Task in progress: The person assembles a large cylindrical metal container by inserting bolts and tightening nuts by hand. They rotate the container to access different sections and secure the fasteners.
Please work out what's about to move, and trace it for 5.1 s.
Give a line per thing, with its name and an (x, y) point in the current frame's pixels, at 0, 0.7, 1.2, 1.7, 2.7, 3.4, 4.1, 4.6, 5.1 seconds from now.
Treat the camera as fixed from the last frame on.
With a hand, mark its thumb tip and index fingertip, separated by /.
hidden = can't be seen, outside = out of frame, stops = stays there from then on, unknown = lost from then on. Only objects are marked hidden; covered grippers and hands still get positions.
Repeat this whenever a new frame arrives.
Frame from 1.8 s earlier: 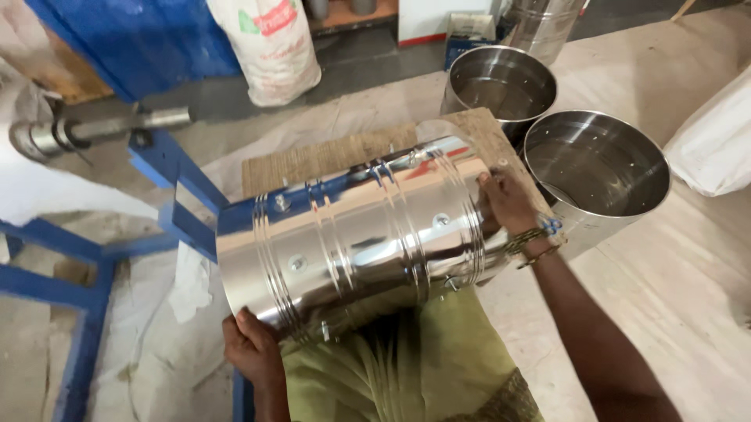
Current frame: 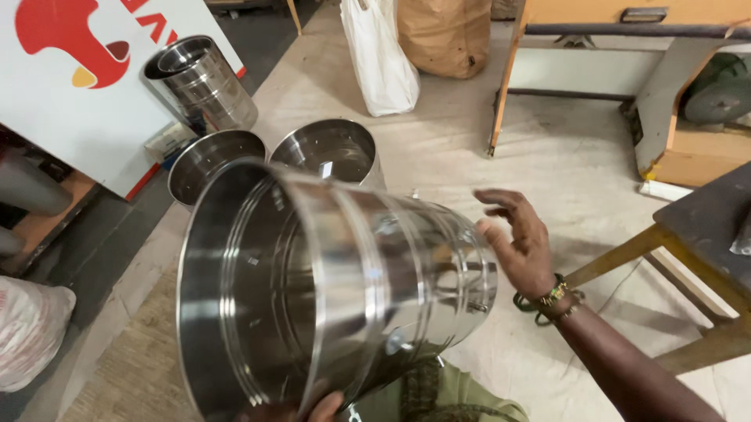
steel drum fitted with bolts: (334, 293) (397, 242) (456, 260) (489, 282) (501, 302) (498, 280) (511, 279) (508, 281) (523, 271)
left hand: (335, 394)/(307, 414) (387, 323)/(363, 325) unknown
right hand: (481, 228)/(482, 202) (431, 295)/(452, 258) (449, 235)/(457, 228) (481, 291)/(482, 281) (530, 250)/(535, 258) (541, 230)/(542, 239) (539, 224)/(541, 231) (539, 227)/(546, 237) (483, 254)/(497, 263)

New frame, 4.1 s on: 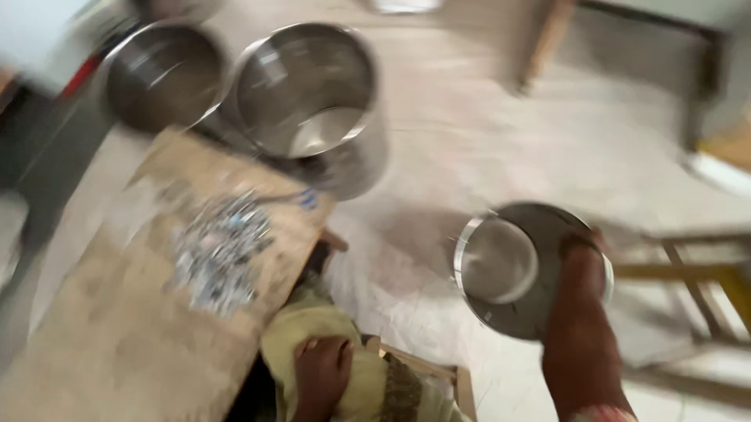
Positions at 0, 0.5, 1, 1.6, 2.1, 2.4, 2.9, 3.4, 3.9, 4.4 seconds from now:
steel drum fitted with bolts: (530, 270) (527, 275) (549, 267) (542, 259) (530, 228) stops
large ribbed steel drum with holes: (307, 105) (307, 105) (307, 105) (307, 105) (307, 105) (307, 105) (308, 97) (366, 155) (405, 223) (407, 239)
left hand: (350, 345)/(346, 342) (349, 348)/(343, 352) (348, 346)/(343, 352) (340, 318)/(332, 329) (337, 315)/(332, 322) (345, 320)/(342, 323) (344, 314)/(341, 318) (334, 314)/(330, 323) (330, 328)/(325, 339) (329, 329)/(325, 342)
right hand: (583, 213)/(582, 223) (587, 226)/(591, 237) (505, 241)/(519, 251) (491, 234)/(509, 238) (398, 184)/(401, 161) (349, 157)/(348, 135) (334, 169)/(346, 159) (372, 229)/(384, 222) (412, 295)/(418, 287) (433, 312)/(442, 307)

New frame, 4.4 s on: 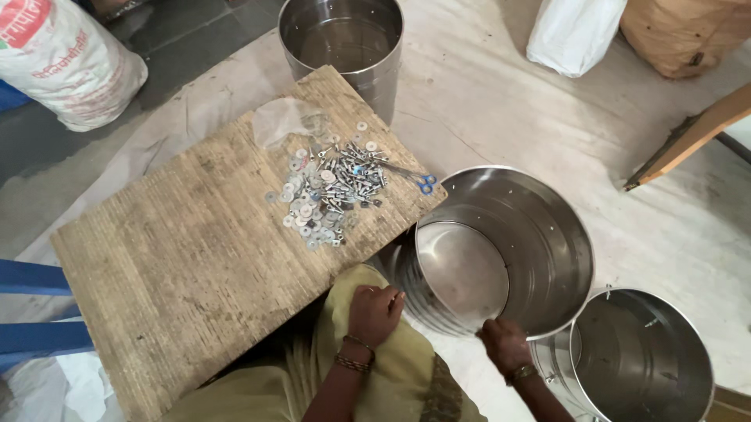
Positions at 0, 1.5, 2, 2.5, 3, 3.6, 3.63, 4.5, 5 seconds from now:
large ribbed steel drum with holes: (495, 253) (520, 210) (528, 235) (584, 214) (553, 188) (282, 289) (270, 303) (194, 269) (161, 281)
left hand: (404, 294)/(394, 304) (404, 286)/(397, 292) (401, 286)/(394, 294) (411, 284)/(401, 293) (389, 305)/(371, 280) outside outside outside outside
right hand: (477, 331)/(487, 331) (553, 233)/(562, 231) (595, 177)/(605, 205) (635, 158)/(644, 181) (568, 157)/(591, 177) outside unknown

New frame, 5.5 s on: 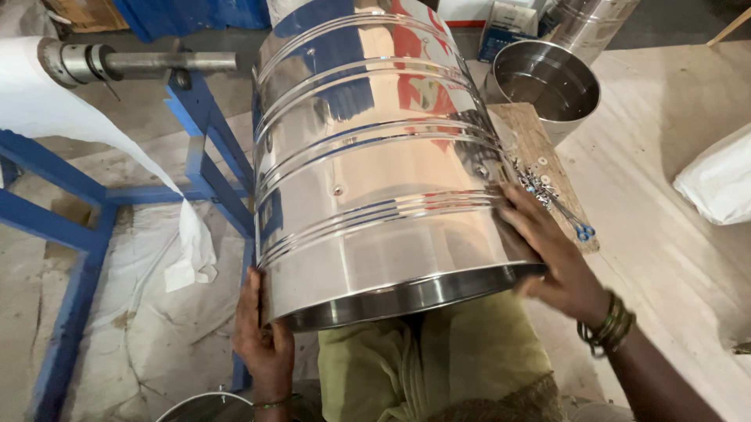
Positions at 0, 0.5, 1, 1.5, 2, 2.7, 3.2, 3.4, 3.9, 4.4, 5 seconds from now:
large ribbed steel drum with holes: (381, 170) (409, 163) (410, 145) (412, 149) (416, 143) (404, 174) (398, 168) (388, 180) (399, 188) (428, 169) (361, 182)
left hand: (271, 311)/(251, 269) (303, 278)/(318, 226) (300, 232)/(311, 188) (306, 243)/(316, 190) (304, 235)/(297, 198) (257, 313)/(253, 265) (272, 279)/(257, 248) (269, 281)/(264, 249) (317, 283)/(321, 259) (401, 276)/(368, 236) (289, 278)/(301, 268)
right hand: (505, 270)/(505, 202) (551, 241)/(552, 208) (527, 228)/(539, 196) (523, 226)/(537, 201) (521, 226)/(522, 217) (541, 288)/(550, 235) (528, 278)/(537, 235) (526, 287)/(532, 244) (525, 312)/(540, 270) (539, 260)/(536, 240) (516, 213)/(520, 212)

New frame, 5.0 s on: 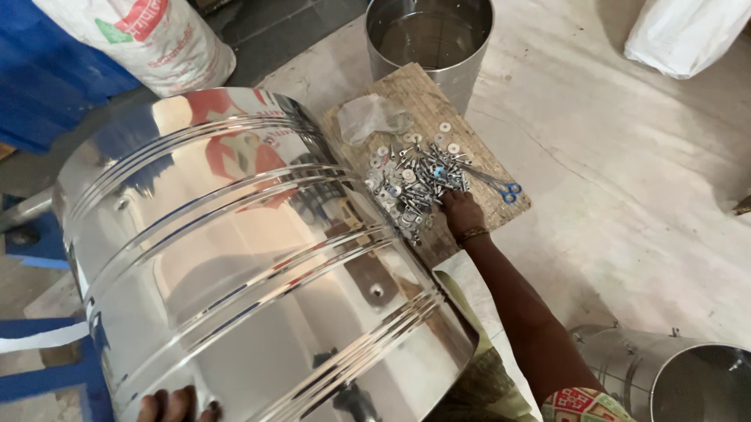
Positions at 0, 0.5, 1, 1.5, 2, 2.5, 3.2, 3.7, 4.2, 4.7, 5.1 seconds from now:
large ribbed steel drum with holes: (258, 258) (257, 263) (243, 265) (258, 264) (261, 265) (268, 278) (211, 340) stops
small white washer: hidden hidden hidden hidden hidden hidden (239, 316) (118, 380) (129, 382) (174, 421) outside
small steel eye bolt: hidden hidden hidden hidden hidden hidden (277, 263) (167, 325) (182, 262) (224, 310) (220, 345)
left hand: (214, 401)/(218, 389) (192, 398)/(190, 391) (183, 403)/(169, 391) (273, 411)/(253, 364) (241, 405)/(248, 384) outside/(252, 376) (210, 406)/(192, 366) (124, 346)/(140, 341) (144, 350)/(158, 330) (203, 378)/(199, 363) (192, 368)/(189, 352)
right hand: (438, 205)/(443, 201) (443, 208)/(444, 203) (443, 212)/(441, 209) (465, 208)/(461, 219) (417, 211)/(401, 207) (414, 221)/(415, 214) (259, 278)/(263, 273) (160, 314)/(147, 322) (193, 244)/(202, 255) (223, 284)/(230, 280) (226, 324)/(229, 320)

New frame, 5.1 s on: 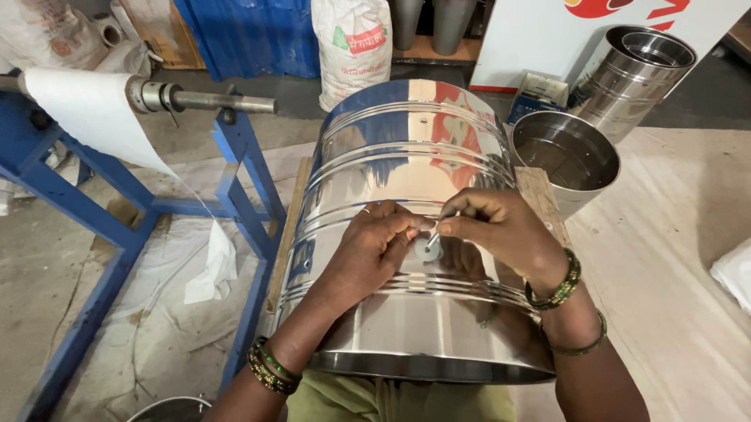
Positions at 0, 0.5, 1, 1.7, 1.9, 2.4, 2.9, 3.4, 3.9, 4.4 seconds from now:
small steel eye bolt: (433, 238) (428, 247) (415, 242) (423, 239) (415, 238) (419, 237) (419, 235) (421, 240) (422, 244) (424, 245)
left hand: (414, 239)/(428, 226) (401, 241)/(417, 223) (387, 233)/(405, 214) (444, 249)/(434, 224) (435, 248)/(426, 226) (431, 244)/(419, 227) (430, 245)/(412, 233) (431, 250)/(410, 240) (434, 255)/(412, 243) (437, 257)/(414, 244)
right hand: (448, 228)/(443, 228) (432, 244)/(435, 237) (498, 281)/(483, 272) (445, 294)/(431, 289) (459, 290)/(445, 283) (475, 277)/(456, 266) (470, 280)/(455, 270) (467, 292)/(451, 282) (459, 313)/(446, 295) (460, 318)/(446, 301)

